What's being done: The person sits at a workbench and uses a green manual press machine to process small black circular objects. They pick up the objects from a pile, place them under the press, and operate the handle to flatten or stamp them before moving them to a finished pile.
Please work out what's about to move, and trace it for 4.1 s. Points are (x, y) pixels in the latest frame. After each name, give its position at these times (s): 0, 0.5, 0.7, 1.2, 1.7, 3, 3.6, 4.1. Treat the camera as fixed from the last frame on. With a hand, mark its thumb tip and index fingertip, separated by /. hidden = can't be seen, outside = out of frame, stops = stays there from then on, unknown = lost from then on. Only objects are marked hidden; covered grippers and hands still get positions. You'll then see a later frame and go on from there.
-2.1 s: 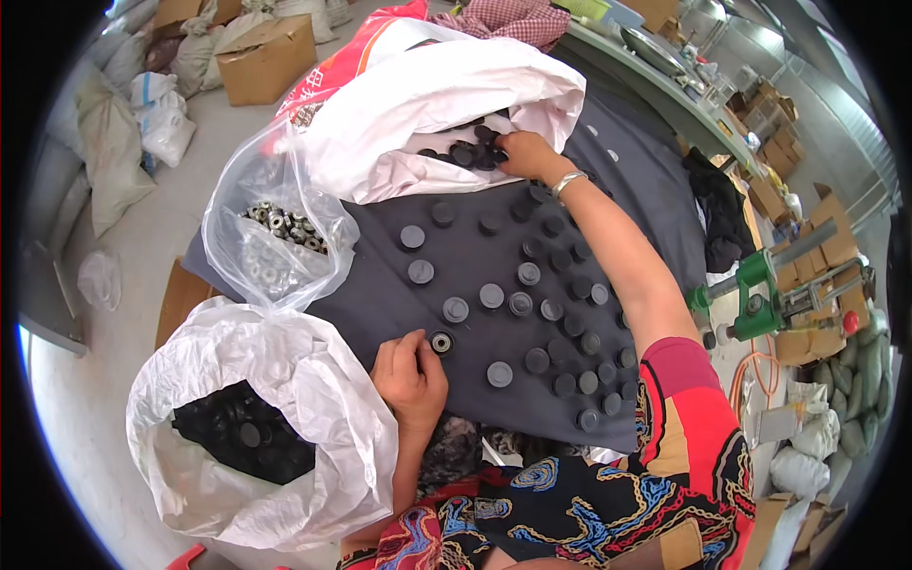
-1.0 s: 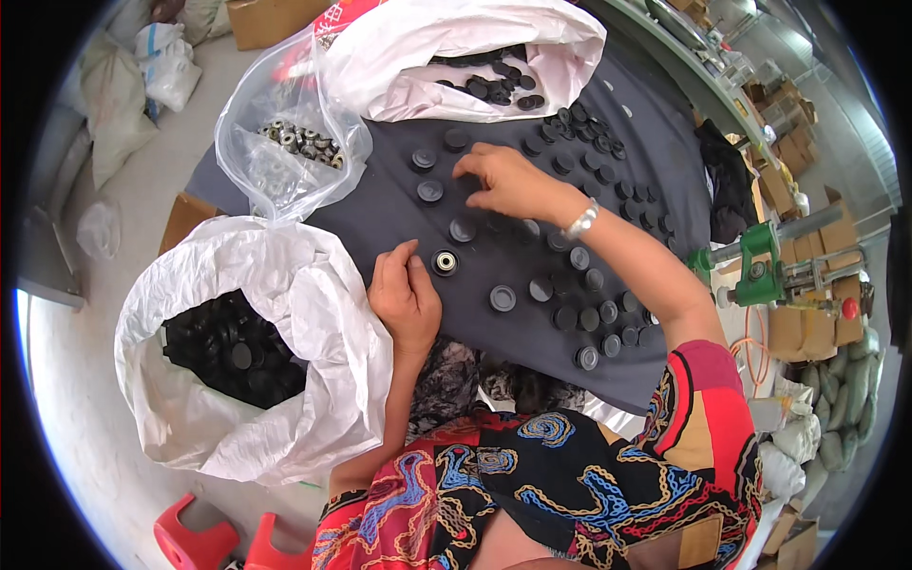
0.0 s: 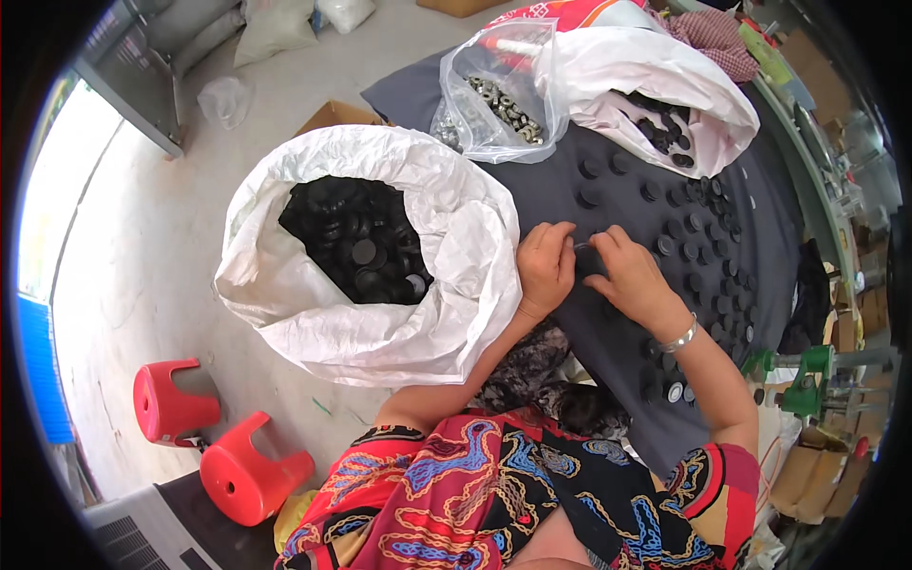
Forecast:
white woven sack: hidden (629, 469) (629, 469) (629, 469) (629, 469) (658, 452) (705, 434) (684, 410)
black round cap: hidden hidden hidden hidden (689, 386) (699, 430) (689, 428) (689, 427)
left hand: (567, 237)/(569, 226) (547, 218)/(547, 204) (618, 266)/(628, 247) (686, 398)/(703, 387) (679, 393)/(696, 382) (689, 437)/(712, 420) (677, 435)/(702, 417) (677, 435)/(701, 417)
right hand: (592, 277)/(597, 250) (763, 405)/(770, 402) (760, 448)/(763, 447) (733, 461)/(735, 460) (766, 463)/(767, 461) (655, 417)/(656, 418) (749, 348)/(745, 350) (726, 379)/(714, 385)

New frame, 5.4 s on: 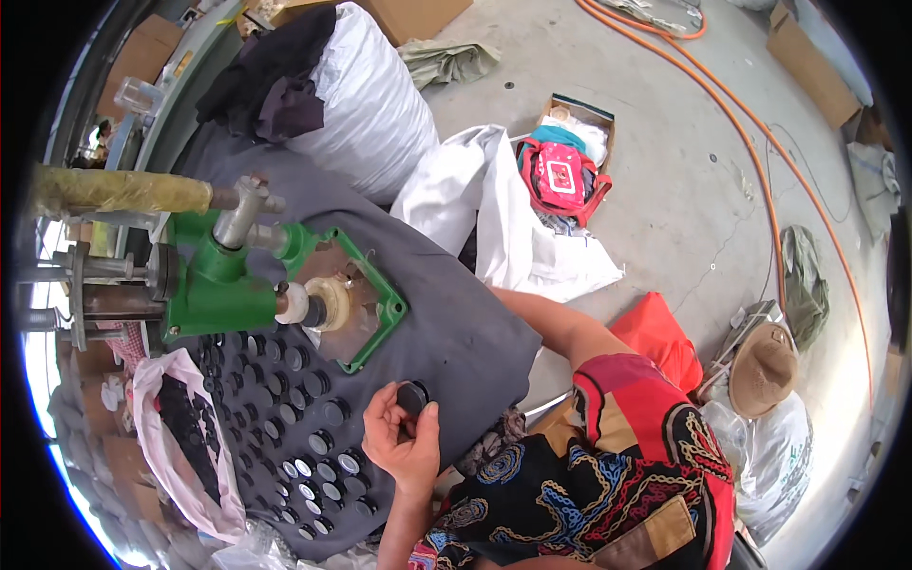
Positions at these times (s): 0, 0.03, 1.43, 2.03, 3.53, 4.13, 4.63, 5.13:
press lever with red knob: (121, 191) (121, 191) (121, 191) (121, 191) (211, 288) (275, 282) (149, 178) (156, 165)
white woven sack: (492, 221) (492, 223) (471, 205) (488, 298) stops
black round cap: (412, 396) (410, 392) (402, 382) (381, 365) (312, 284) hidden hidden hidden
black round cap: hidden hidden hidden hidden hidden (301, 320) (305, 303) (320, 276)
left hand: (426, 406)/(390, 382) (427, 406)/(390, 381) (418, 392)/(383, 370) (404, 370)/(361, 355) (334, 282)/(275, 257) (311, 328)/(290, 315) (313, 316)/(295, 299) (335, 281)/(291, 262)
right hand: (420, 288)/(417, 284) (412, 298)/(408, 292) (497, 239)/(498, 239) (461, 243)/(449, 229) (89, 306)/(96, 242) (302, 362)/(239, 331) unknown

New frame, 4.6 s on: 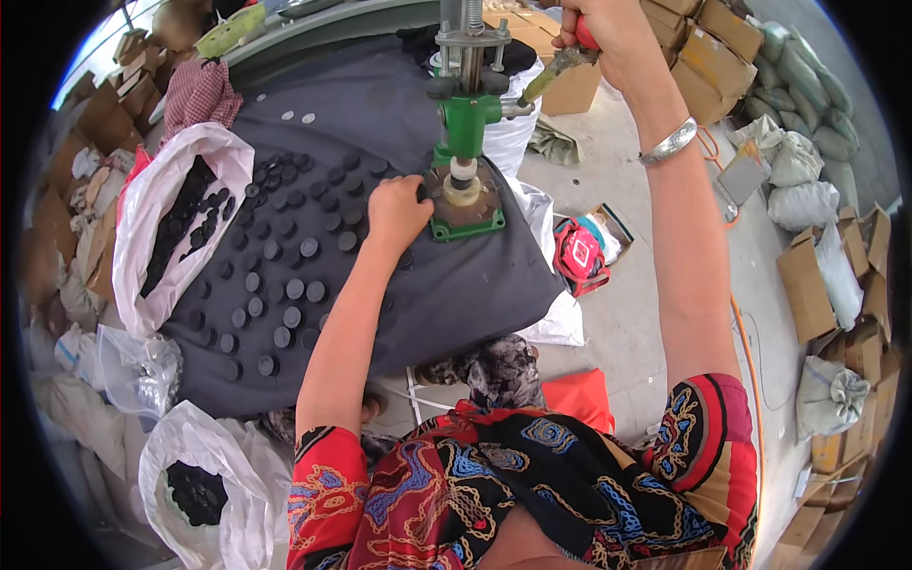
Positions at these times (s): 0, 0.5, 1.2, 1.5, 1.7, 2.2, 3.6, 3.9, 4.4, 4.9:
press lever with red knob: (556, 68) (553, 67) (545, 161) (542, 147) (548, 121) (554, 83) (547, 140) (548, 157) (557, 91) (558, 87)
black round cap: (425, 190) (452, 181) hidden hidden hidden hidden hidden hidden hidden hidden
black round cap: hidden hidden hidden (403, 227) hidden hidden (439, 178) hidden hidden hidden
black round cap: hidden hidden hidden hidden hidden hidden hidden (400, 257) (419, 217) (454, 181)
left hand: (424, 200)/(418, 182) (459, 191)/(441, 159) (426, 186)/(412, 158) (404, 236)/(397, 215) (411, 234)/(402, 225) (412, 224)/(404, 212) (451, 187)/(420, 148) (397, 236)/(396, 208) (420, 229)/(416, 207) (459, 190)/(441, 153)
right hand: outside outside (572, 208)/(557, 197) (574, 186)/(557, 176) (593, 110)/(569, 99) (578, 22)/(551, 16) (590, 163)/(567, 150) (573, 201)/(557, 192) (592, 32)/(568, 27) (590, 25)/(566, 20)

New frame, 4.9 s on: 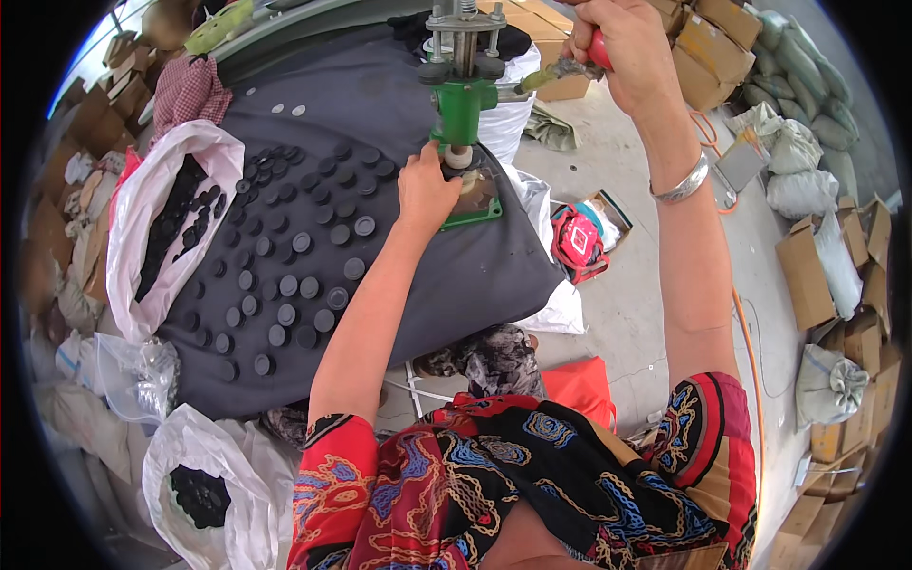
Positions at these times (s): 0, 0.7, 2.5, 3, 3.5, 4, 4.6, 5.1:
press lever with red knob: (556, 71) (541, 147) (553, 83) (544, 147) (548, 105) (550, 83) (550, 83) (552, 103)
black round cap: hidden hidden hidden hidden hidden (399, 218) (450, 168) (451, 165)
left hand: (454, 179)/(434, 142) (415, 175)/(397, 143) (460, 179)/(434, 143) (410, 182)/(396, 150) (362, 268)/(364, 247) (403, 229)/(396, 202) (458, 179)/(425, 135) (469, 176)/(429, 138)
right hand: (589, 7)/(563, 2) (576, 189)/(561, 178) (593, 32)/(567, 20) (571, 196)/(556, 189) (590, 90)/(563, 77) (585, 31)/(557, 18) (596, 34)/(567, 21) (594, 74)/(566, 61)

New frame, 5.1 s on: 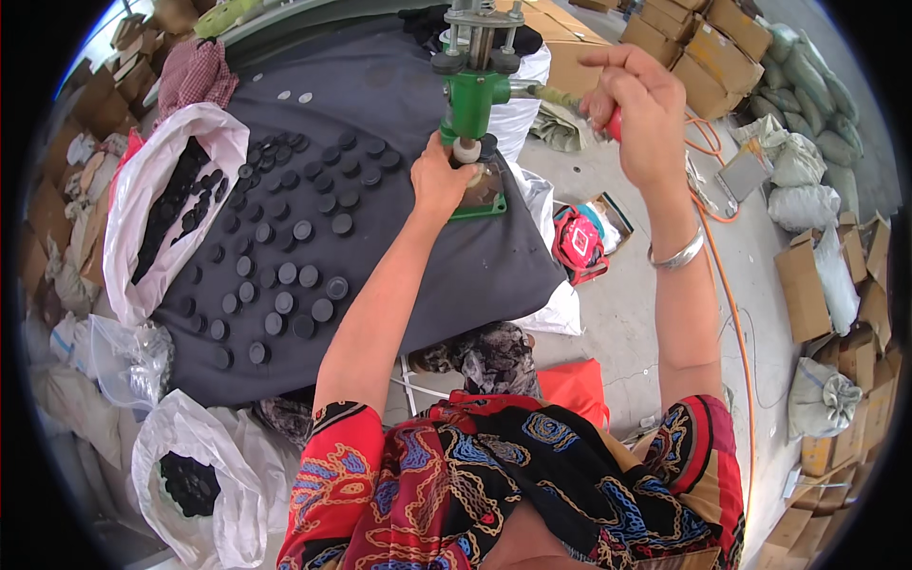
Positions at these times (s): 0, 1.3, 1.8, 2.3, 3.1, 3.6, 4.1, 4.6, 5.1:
press lever with red knob: (566, 101) (565, 85) (561, 84) (564, 68) (560, 99) (555, 140) (564, 83) (562, 86) (551, 116)
black round cap: hidden (399, 188) (452, 163) (454, 164) (459, 160) hidden hidden hidden hidden
black round cap: hidden hidden hidden hidden hidden hidden (406, 163) (456, 163) (450, 162)
left hand: (475, 171)/(437, 132) (403, 199)/(390, 168) (460, 170)/(435, 131) (470, 172)/(432, 132) (476, 169)/(439, 136) (401, 163)/(392, 147) (404, 174)/(398, 158) (463, 174)/(441, 136) (461, 171)/(439, 135)
right hand: (610, 74)/(582, 60) (600, 39)/(575, 28) (602, 33)/(575, 22) (605, 2)/(577, 1) (610, 80)/(583, 73) (572, 195)/(561, 188) (595, 42)/(568, 36) (596, 37)/(568, 29) (594, 137)/(574, 128)

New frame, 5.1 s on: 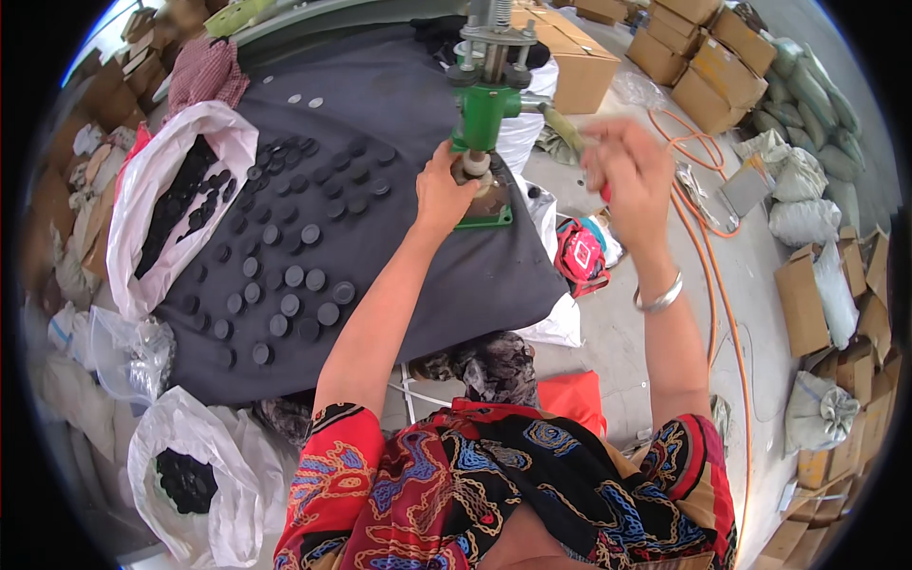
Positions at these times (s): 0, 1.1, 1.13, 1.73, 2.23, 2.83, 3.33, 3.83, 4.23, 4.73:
press lever with red knob: (564, 131) (575, 99) (575, 100) (567, 158) (577, 107) (570, 106) (575, 106) (577, 102) (576, 102) (573, 117)
black round cap: hidden hidden hidden hidden hidden hidden (415, 193) (451, 172) (467, 170) (464, 166)
left hand: (472, 180)/(452, 144) (477, 179)/(453, 143) (479, 179)/(453, 144) (391, 187)/(386, 173) (375, 204)/(376, 201) (407, 219)/(400, 203) (425, 204)/(413, 169) (462, 182)/(438, 140) (483, 179)/(449, 142) (480, 179)/(453, 141)
right hand: (605, 153)/(586, 144) (614, 53)/(590, 42) (615, 54)/(591, 44) (581, 213)/(569, 206) (613, 68)/(587, 61) (613, 65)/(588, 58) (615, 68)/(593, 59) (616, 57)/(590, 46) (617, 60)/(592, 50) (618, 96)/(594, 84)

